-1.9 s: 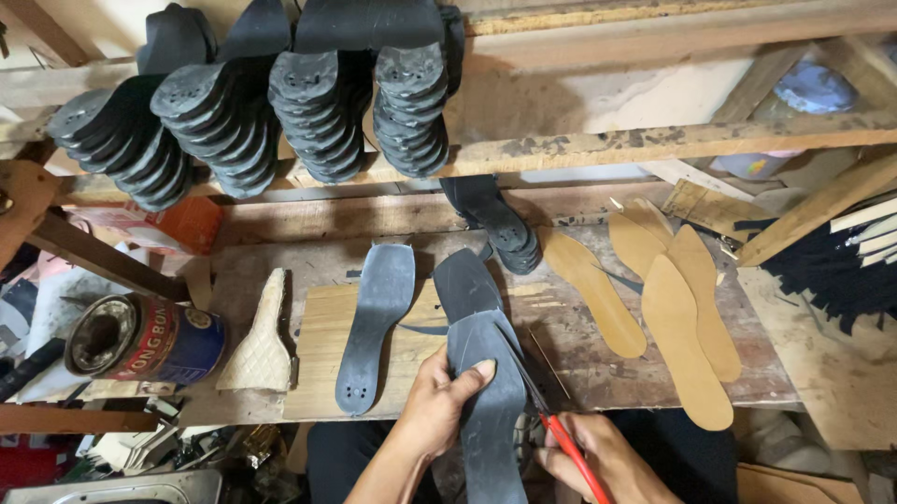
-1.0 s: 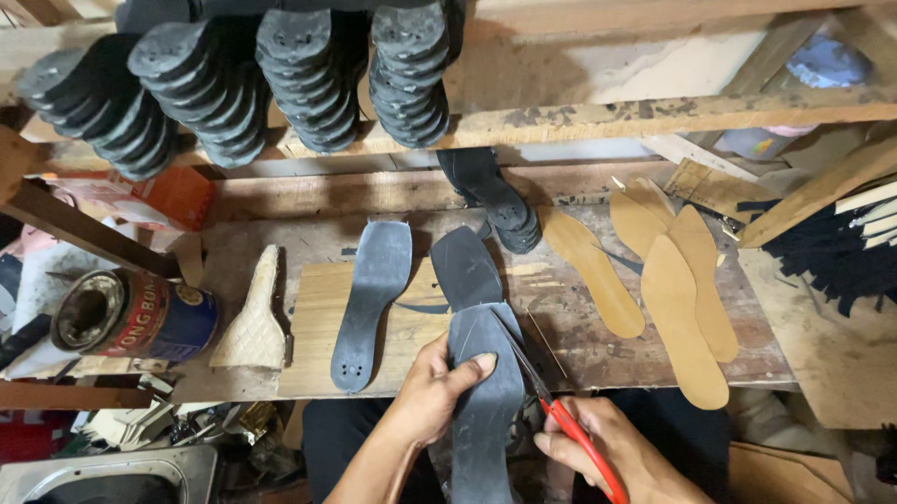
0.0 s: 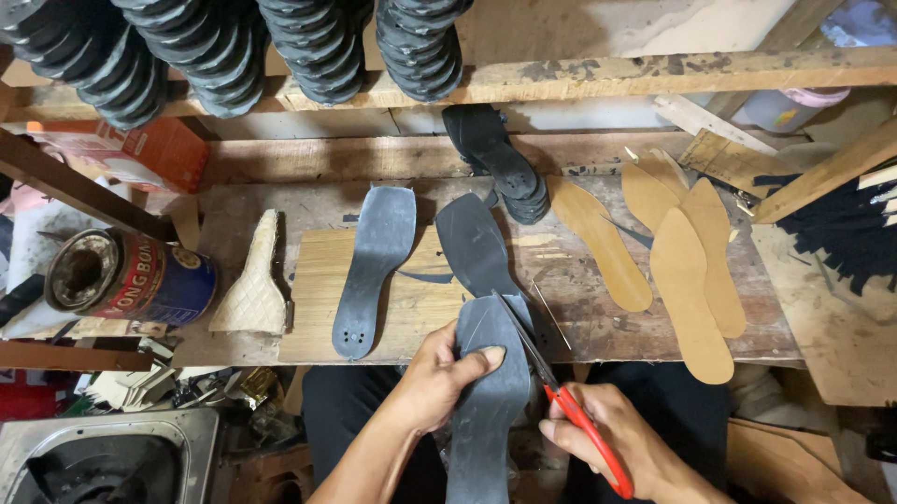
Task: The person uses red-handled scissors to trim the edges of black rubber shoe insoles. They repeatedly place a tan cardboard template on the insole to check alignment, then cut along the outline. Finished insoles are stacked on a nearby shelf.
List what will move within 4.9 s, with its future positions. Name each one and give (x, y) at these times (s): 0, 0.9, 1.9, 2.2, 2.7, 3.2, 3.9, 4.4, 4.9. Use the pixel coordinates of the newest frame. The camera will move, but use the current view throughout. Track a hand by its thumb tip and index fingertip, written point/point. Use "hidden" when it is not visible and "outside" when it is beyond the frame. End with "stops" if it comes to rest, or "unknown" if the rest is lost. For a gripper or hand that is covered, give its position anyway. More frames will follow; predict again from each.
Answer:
red-handled scissors: (555, 391) (551, 398) (579, 395) (591, 401) (590, 354) (571, 367) (558, 398) (574, 425) (593, 437)
black rubber insole with pointed toe: (485, 409) (473, 434) (463, 432) (450, 434) (447, 310) (422, 320) (410, 344) stops
left hand: (498, 357)/(506, 330) (496, 381)/(503, 353) (497, 391)/(510, 373) (490, 401)/(508, 379) (499, 333)/(512, 327) (494, 316)/(498, 306) (484, 355)/(491, 343) (479, 369)/(489, 359) (484, 372)/(494, 357)
right hand: (545, 427)/(561, 433) (549, 440)/(566, 442) (589, 440)/(605, 428) (608, 442)/(624, 428) (584, 399)/(595, 403) (571, 411)/(573, 415) (555, 454)/(554, 444) (578, 477)/(587, 464) (598, 490)/(615, 477)

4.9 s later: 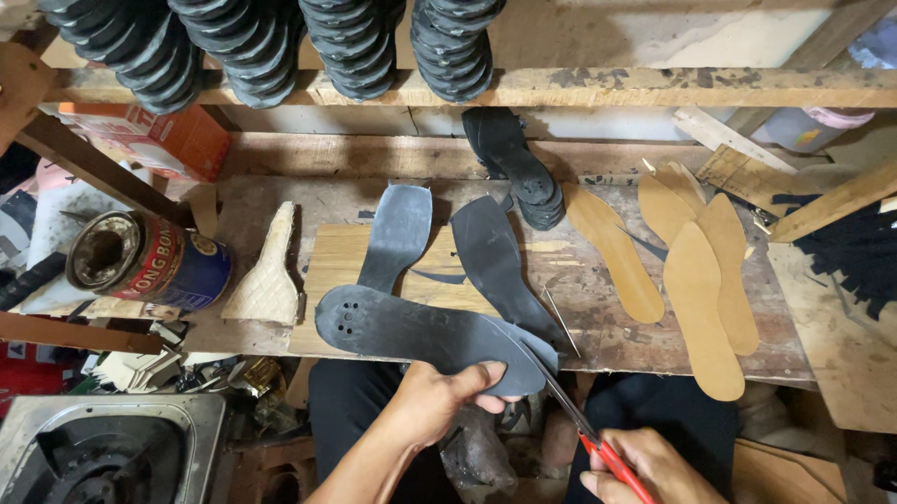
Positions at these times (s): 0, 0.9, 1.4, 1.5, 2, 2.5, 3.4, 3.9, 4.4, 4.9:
red-handled scissors: (589, 435) (584, 439) (580, 432) (580, 434) (577, 430) (573, 424) (614, 313) (624, 309) stops
black rubber insole with pointed toe: (432, 336) (444, 341) (455, 346) (455, 347) (467, 354) (473, 360) (457, 326) (459, 306) (480, 284) (516, 248)
left hand: (494, 367)/(503, 354) (503, 379)/(513, 374) (511, 388)/(521, 381) (511, 389)/(520, 381) (520, 402)/(531, 396) (521, 415)/(533, 403) (520, 352)/(528, 350) (526, 323)/(531, 338) (401, 299)/(411, 275) (464, 273)/(477, 262)
right hand: (591, 484)/(607, 473) (582, 480)/(604, 471) (578, 474)/(597, 467) (579, 474)/(600, 469) (573, 474)/(587, 459) (572, 466)/(581, 450) (608, 347)/(636, 333) (566, 322)/(562, 323) (577, 271)/(565, 277) (607, 193)/(574, 200)

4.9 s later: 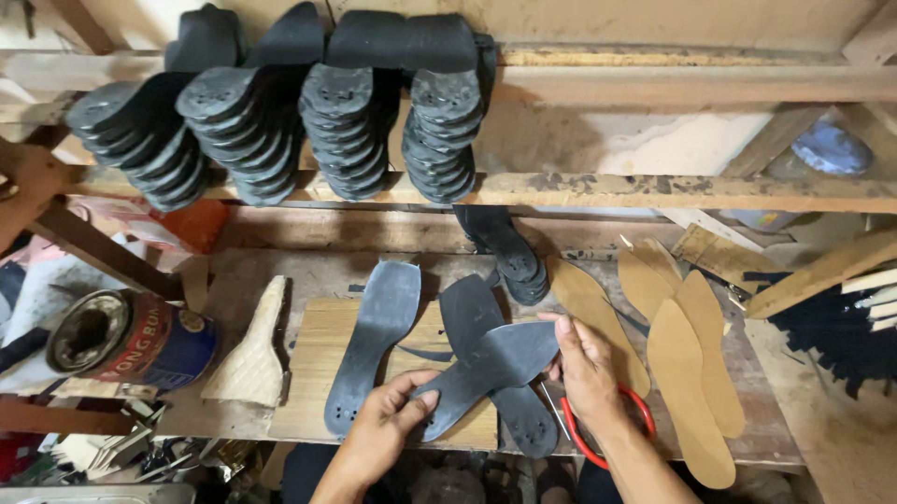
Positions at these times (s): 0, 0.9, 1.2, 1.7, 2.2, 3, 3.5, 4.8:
black rubber insole with pointed toe: (484, 371) (482, 375) (482, 378) (482, 386) (442, 338) (450, 333) (487, 345) (486, 234)
black square-toed rubber insole: (479, 325) (479, 325) (479, 325) (479, 325) (479, 325) (479, 325) (490, 348) hidden
left hand: (434, 398)/(447, 384) (440, 396)/(449, 379) (453, 417)/(449, 383) (459, 425)/(451, 387) (410, 383)/(406, 353) (442, 399)/(406, 349) (406, 367)/(413, 343) (299, 265)/(305, 258)
right hand: (564, 322)/(537, 321) (570, 318)/(532, 317) (566, 323)/(532, 321) (561, 331)/(529, 330) (567, 329)/(535, 329) (513, 341)/(512, 325) (491, 416)/(498, 365) (463, 197)/(480, 197)

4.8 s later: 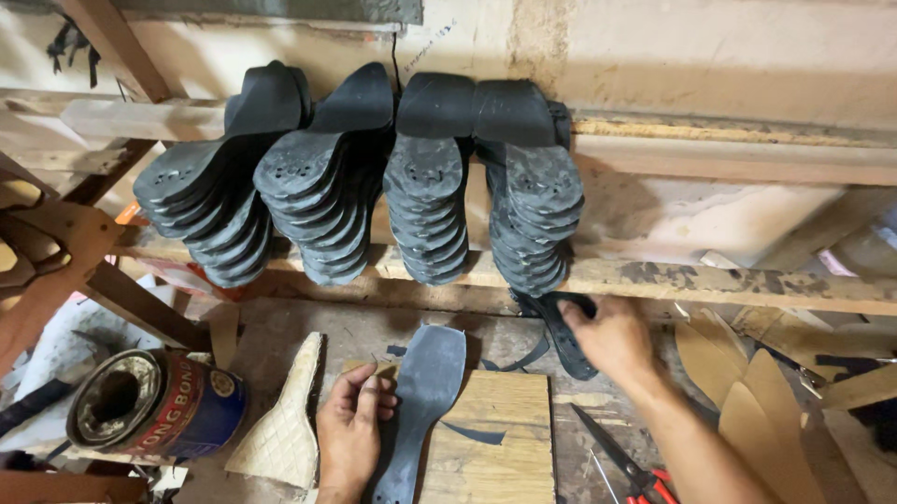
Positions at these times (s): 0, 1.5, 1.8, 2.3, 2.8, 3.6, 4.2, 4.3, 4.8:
black rubber insole with pointed toe: (561, 325) (598, 349) stops
gray-black square-toed rubber insole: (416, 410) (416, 410) (416, 410) (416, 410) (416, 410) (416, 410) (486, 449) (480, 440) (452, 448)
tan cardboard insole template: (768, 448) (768, 448) (768, 448) outside outside outside outside outside outside
left hand: (373, 381)/(377, 369) (398, 409)/(398, 394) (397, 418)/(397, 403) (394, 430)/(395, 412) (391, 464)/(391, 443) (403, 466)/(396, 442) (489, 491)/(496, 464) outside/(502, 488) outside
right hand: (566, 308)/(581, 305) outside outside outside outside outside outside outside outside

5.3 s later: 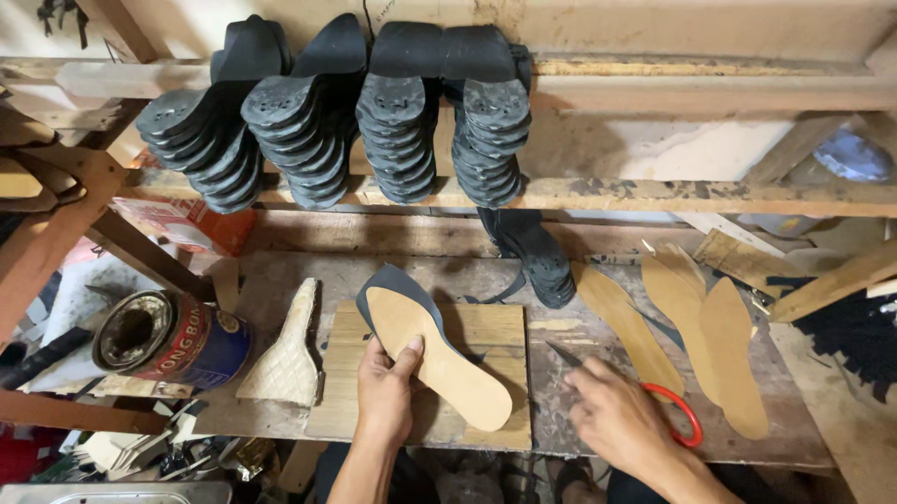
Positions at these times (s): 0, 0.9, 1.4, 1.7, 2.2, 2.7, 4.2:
gray-black square-toed rubber insole: (430, 346) (471, 386) (477, 388) (480, 389) (484, 397) (490, 407) (509, 457)
tan cardboard insole template: (437, 358) (501, 411) (514, 420) (520, 422) (524, 434) (530, 463) outside
thin silver marking pen: hidden (598, 440) (602, 443) (603, 443) (608, 453) (616, 476) outside
left hand: (416, 339)/(415, 328) (472, 380)/(469, 366) (486, 388)/(483, 371) (492, 388)/(488, 371) (495, 399)/(491, 382) (504, 425)/(501, 406) outside/(533, 488)
right hand: (574, 400)/(570, 383) (570, 470)/(556, 438) (584, 481)/(563, 452) (590, 484)/(572, 452) outside/(574, 467) outside outside

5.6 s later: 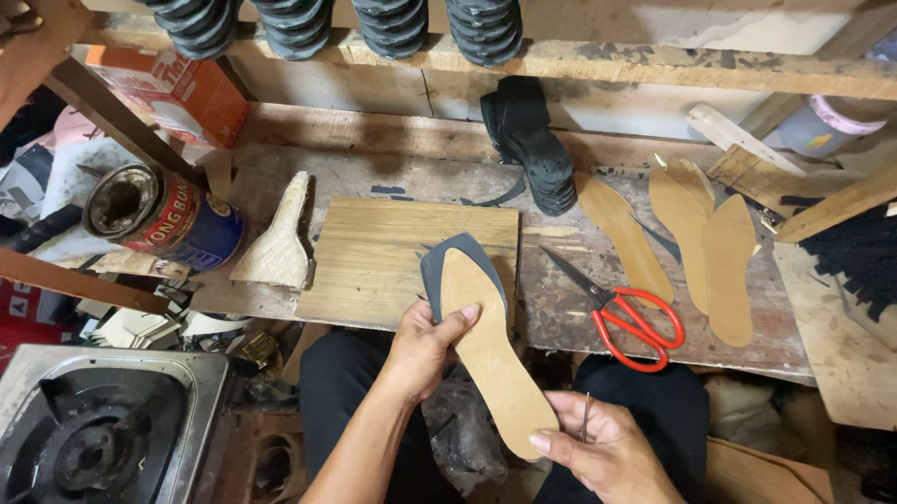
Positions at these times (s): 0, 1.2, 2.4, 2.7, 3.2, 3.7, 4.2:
gray-black square-toed rubber insole: (479, 333) (488, 339) (501, 365) (510, 381) (518, 387) (513, 381) (509, 374)
tan cardboard insole template: (492, 354) (499, 359) (509, 387) (518, 403) (524, 410) (519, 402) (515, 395)
thin silver marking pen: (586, 414) (591, 420) (638, 360) (597, 345) (548, 356) (535, 329) (520, 301)
left hand: (473, 311)/(477, 305) (482, 313)/(486, 302) (500, 339)/(505, 332) (513, 358)/(518, 349) (523, 364)/(530, 350) (521, 353)/(522, 349) (516, 352)/(520, 343)
right hand: (540, 441)/(524, 404) (545, 444)/(530, 409) (633, 355)/(596, 325) (588, 348)/(579, 340) (535, 361)/(531, 355) (519, 344)/(525, 340) (541, 303)/(543, 297)

